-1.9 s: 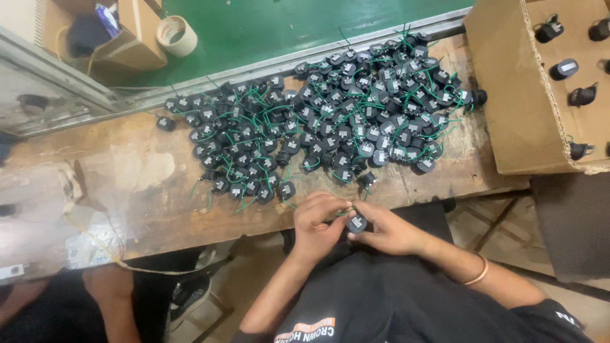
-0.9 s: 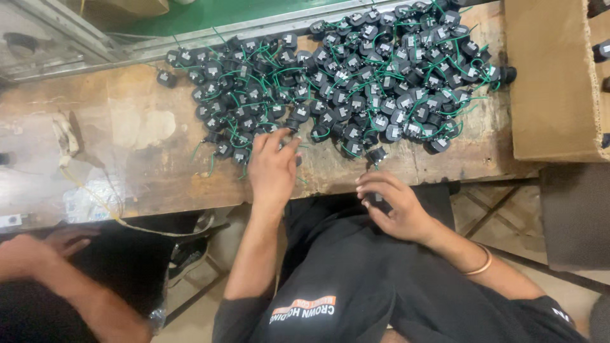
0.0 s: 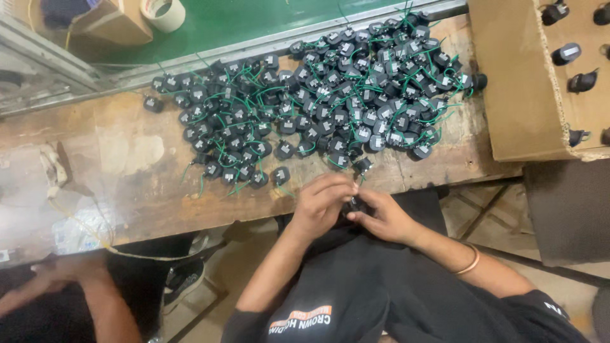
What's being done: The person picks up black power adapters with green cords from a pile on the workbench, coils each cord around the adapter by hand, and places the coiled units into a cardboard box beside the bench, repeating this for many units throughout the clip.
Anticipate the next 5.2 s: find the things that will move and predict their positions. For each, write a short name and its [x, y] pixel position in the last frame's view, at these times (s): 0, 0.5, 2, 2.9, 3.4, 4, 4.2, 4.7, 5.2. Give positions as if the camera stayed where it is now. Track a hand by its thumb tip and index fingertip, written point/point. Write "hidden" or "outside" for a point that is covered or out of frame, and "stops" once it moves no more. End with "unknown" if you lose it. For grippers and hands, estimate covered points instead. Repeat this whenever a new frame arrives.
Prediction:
black adapter with green cord: [354, 205] [358, 205] [352, 197] [364, 201] [366, 212] [381, 190] [380, 184] [378, 203] [379, 216]
black adapter with green cord: hidden hidden hidden hidden hidden [287, 147] [310, 166] [360, 206] [357, 214]
left hand: [344, 194]/[350, 189] [355, 196]/[342, 198] [349, 178]/[351, 171] [355, 202]/[350, 192] [310, 160]/[317, 146] [292, 154]/[291, 144] [360, 185]/[356, 180] [360, 191]/[367, 186] [360, 203]/[347, 198]
right hand: [349, 216]/[345, 193] [346, 212]/[361, 195] [347, 211]/[343, 179] [349, 206]/[354, 192] [345, 222]/[354, 210] [361, 199]/[358, 176] [364, 195]/[353, 165] [361, 221]/[357, 205] [359, 223]/[353, 200]

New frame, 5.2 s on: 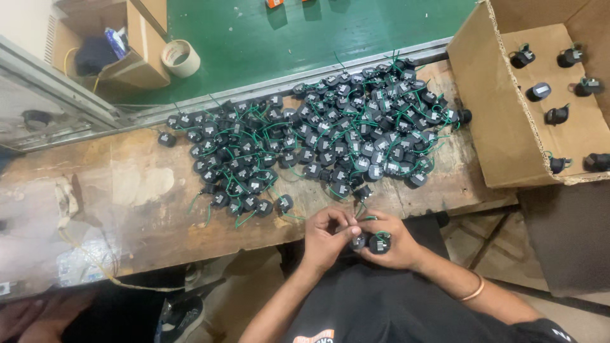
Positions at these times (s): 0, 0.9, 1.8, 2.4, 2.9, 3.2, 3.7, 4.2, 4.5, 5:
black adapter with green cord: [263, 208] hidden [253, 222] [372, 227] [360, 236] [371, 239] [361, 246] [356, 252] [363, 247] [359, 240]
black adapter with green cord: hidden [229, 204] [229, 204] [229, 204] [229, 204] [229, 204] [229, 204] [229, 204] [229, 204] [258, 214]
black adapter with green cord: hidden [245, 203] [245, 203] [245, 203] [245, 203] [245, 203] [245, 203] [245, 203] [245, 203] [276, 213]
left hand: [360, 231]/[348, 226] [282, 220]/[275, 204] [265, 218]/[247, 210] [338, 218]/[332, 209] [355, 217]/[360, 211] [357, 243]/[360, 236] [354, 256]/[347, 246] [356, 258]/[342, 251] [229, 227]/[222, 215] [255, 222]/[249, 214]
right hand: [360, 251]/[354, 229] [549, 147]/[565, 135] [358, 247]/[347, 229] [370, 243]/[357, 206] [364, 246]/[351, 228] [359, 251]/[357, 238] [356, 258]/[349, 244] [352, 264]/[347, 249] [350, 255]/[347, 242] [353, 250]/[342, 237]

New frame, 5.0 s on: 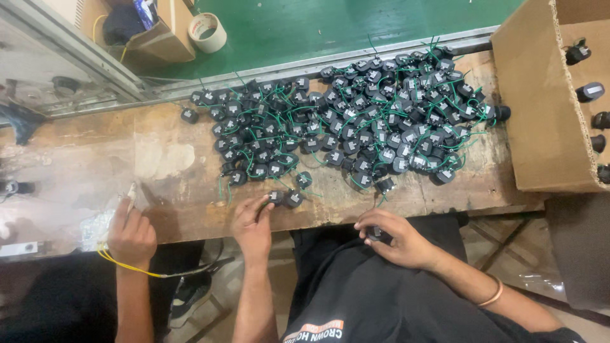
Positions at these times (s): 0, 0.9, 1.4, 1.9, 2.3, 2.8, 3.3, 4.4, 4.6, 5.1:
black adapter with green cord: [376, 232] [375, 219] [385, 223] [370, 238] [378, 227] [375, 233] [373, 233] [382, 231] [370, 237] [371, 237]
black adapter with green cord: [275, 197] [292, 199] stops
black adapter with green cord: [293, 198] [353, 203] [363, 183] stops
left hand: [271, 205]/[266, 197] [346, 213]/[336, 193] [355, 213]/[354, 204] [364, 228]/[373, 228] [368, 237]/[363, 228] [304, 277]/[311, 261] [158, 269]/[133, 274] [285, 209]/[284, 202] [350, 233]/[354, 224] [360, 236]/[361, 228]
right hand: [368, 242]/[358, 228] [365, 231]/[364, 216] [376, 236]/[372, 205] [366, 254]/[355, 229] [366, 241]/[365, 228] [365, 246]/[363, 234] [367, 245]/[363, 233] [375, 244]/[368, 235] [373, 247]/[361, 232] [374, 248]/[360, 226]

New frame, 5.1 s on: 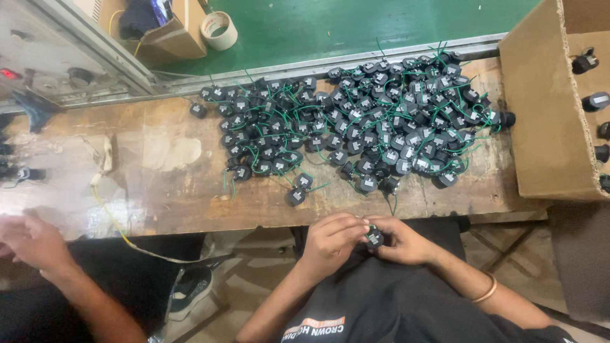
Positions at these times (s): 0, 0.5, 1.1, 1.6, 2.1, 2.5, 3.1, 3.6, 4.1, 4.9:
black adapter with green cord: [373, 238] [373, 239] [380, 231] [383, 223] [382, 232] [380, 234] hidden hidden hidden hidden
black adapter with green cord: [303, 181] [303, 181] [303, 181] [303, 181] [303, 181] [303, 181] [309, 183] [361, 224] [360, 233] [363, 233]
black adapter with green cord: [295, 196] [295, 196] [299, 200] [301, 203] [332, 217] [363, 231] hidden hidden hidden hidden
left hand: [362, 237]/[363, 229] [373, 236]/[363, 233] [314, 205]/[309, 188] [315, 207]/[293, 190] [374, 233]/[378, 225] [355, 239]/[343, 232] [311, 196]/[313, 183] [359, 206]/[361, 198] [369, 229]/[353, 222] [317, 191]/[304, 169]
right hand: [376, 250]/[362, 227] [373, 254]/[358, 235] [376, 240]/[360, 223] [371, 233]/[364, 215] [373, 244]/[369, 222] [372, 243]/[372, 227] [582, 156]/[593, 145] [356, 240]/[348, 214] [358, 250]/[362, 231] [356, 242]/[346, 230]

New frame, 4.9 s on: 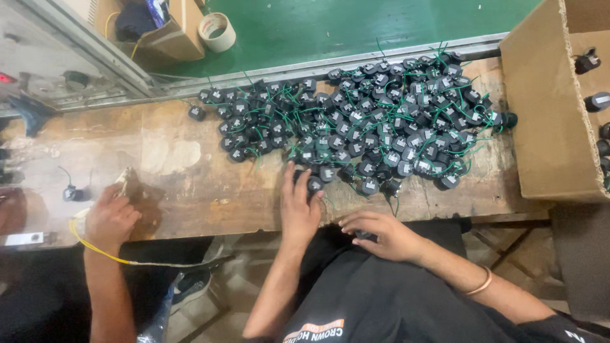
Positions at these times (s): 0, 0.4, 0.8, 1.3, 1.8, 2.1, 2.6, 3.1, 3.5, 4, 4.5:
black adapter with green cord: [364, 235] [376, 236] [378, 222] [367, 224] [365, 235] [374, 227] [374, 228] [375, 226] [379, 231] [376, 230] [381, 232]
black adapter with green cord: [300, 178] [304, 189] [302, 178] [305, 191] [305, 191] [305, 191] [305, 191] [305, 191] [300, 186] hidden hidden
black adapter with green cord: [315, 184] [344, 181] stops
left hand: [317, 193]/[304, 171] [290, 194]/[286, 186] [307, 174]/[302, 167] [359, 211]/[362, 208] [364, 230]/[343, 225] [306, 211]/[296, 206] [362, 237]/[366, 226] [291, 207]/[284, 208] [294, 186]/[292, 179] [366, 233]/[364, 224] [290, 194]/[290, 185]
right hand: [356, 243]/[346, 232] [361, 243]/[357, 233] [365, 232]/[361, 213] [355, 238]/[353, 208] [361, 243]/[364, 230] [359, 240]/[358, 229] [362, 239]/[361, 226] [364, 240]/[357, 214] [365, 239]/[353, 226] [364, 242]/[362, 221] [359, 249]/[367, 234]

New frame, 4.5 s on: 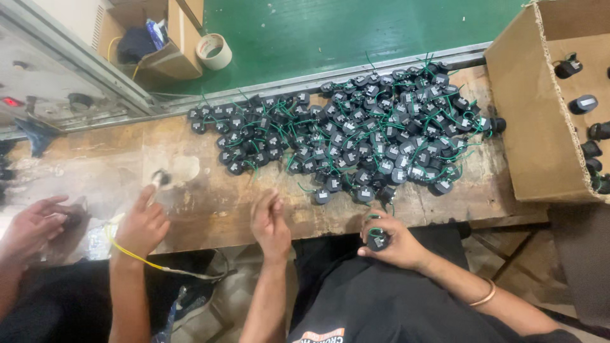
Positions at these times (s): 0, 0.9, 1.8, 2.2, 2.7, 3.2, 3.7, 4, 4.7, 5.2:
black adapter with green cord: [377, 240] [382, 240] [395, 229] [400, 218] [389, 217] [394, 223] [399, 215] [398, 224] [606, 145] hidden
black adapter with green cord: hidden [364, 237] [377, 226] [382, 215] [371, 208] [379, 215] [387, 206] [382, 218] hidden hidden
black adapter with green cord: [321, 196] [321, 196] [321, 196] [321, 196] [321, 196] [321, 196] [321, 196] [321, 196] [320, 196] [337, 219]
black adapter with green cord: hidden [322, 177] [313, 183] [304, 193] [360, 230] [365, 234] [374, 225] [371, 239] hidden hidden
left hand: [287, 205]/[288, 197] [362, 227]/[361, 220] [315, 192]/[307, 182] [298, 191]/[301, 176] [353, 214]/[353, 198] [359, 226]/[356, 221] [358, 227]/[359, 215] [371, 229]/[365, 217] [338, 201]/[330, 190] [349, 220]/[351, 213]
right hand: [358, 258]/[365, 243] [361, 251]/[360, 228] [376, 241]/[368, 221] [381, 227]/[374, 209] [378, 223]/[366, 201] [377, 229]/[372, 209] [386, 219]/[379, 202] [379, 231]/[374, 214] [580, 141]/[602, 118] [397, 236]/[393, 200]

